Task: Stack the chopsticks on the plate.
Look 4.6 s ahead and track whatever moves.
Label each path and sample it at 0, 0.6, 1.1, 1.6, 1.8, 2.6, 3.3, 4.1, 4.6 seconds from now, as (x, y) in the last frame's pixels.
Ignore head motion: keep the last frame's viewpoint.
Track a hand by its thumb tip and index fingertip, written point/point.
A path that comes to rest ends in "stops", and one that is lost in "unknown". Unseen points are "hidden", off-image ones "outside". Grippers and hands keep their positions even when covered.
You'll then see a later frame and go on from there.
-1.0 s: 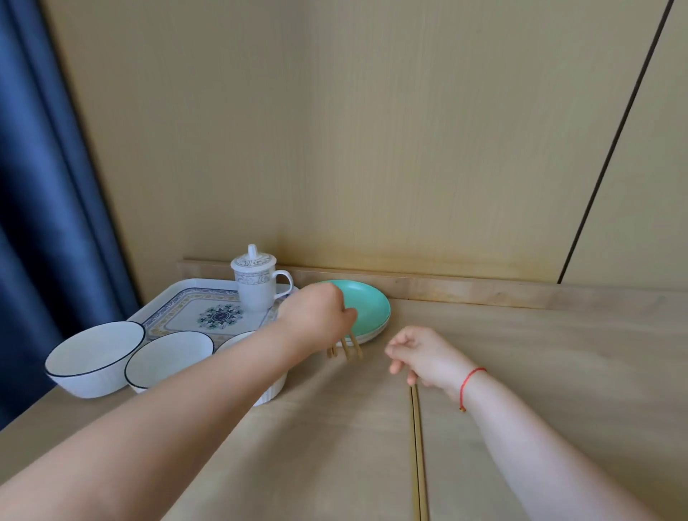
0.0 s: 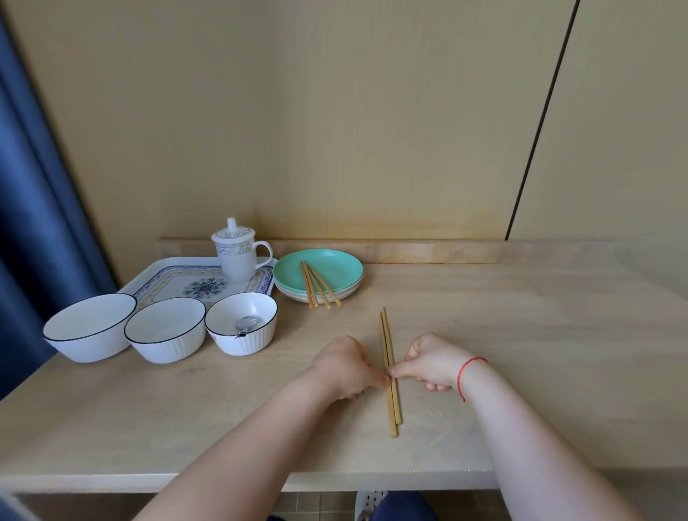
wooden chopstick: (388, 375) (384, 374) (380, 372) (354, 333) (331, 292) (294, 278) (302, 286) (306, 286) (309, 287)
wooden chopstick: (392, 365) (401, 366) (402, 365) (408, 338) (393, 297) (340, 285) (330, 286) (326, 281) (325, 281)
left hand: (393, 383)/(371, 376) (389, 381)/(373, 379) (390, 376)/(371, 380) (350, 334)/(347, 343) (328, 292)/(325, 306) (292, 275)/(291, 278) (295, 273)/(292, 277) (301, 291)/(309, 277) (307, 294)/(313, 275)
right hand: (384, 372)/(407, 369) (399, 372)/(409, 372) (401, 365)/(413, 374) (406, 340)/(411, 349) (393, 302)/(396, 308) (342, 286)/(346, 296) (341, 281)/(344, 295) (320, 301)/(320, 303) (321, 294)/(320, 296)

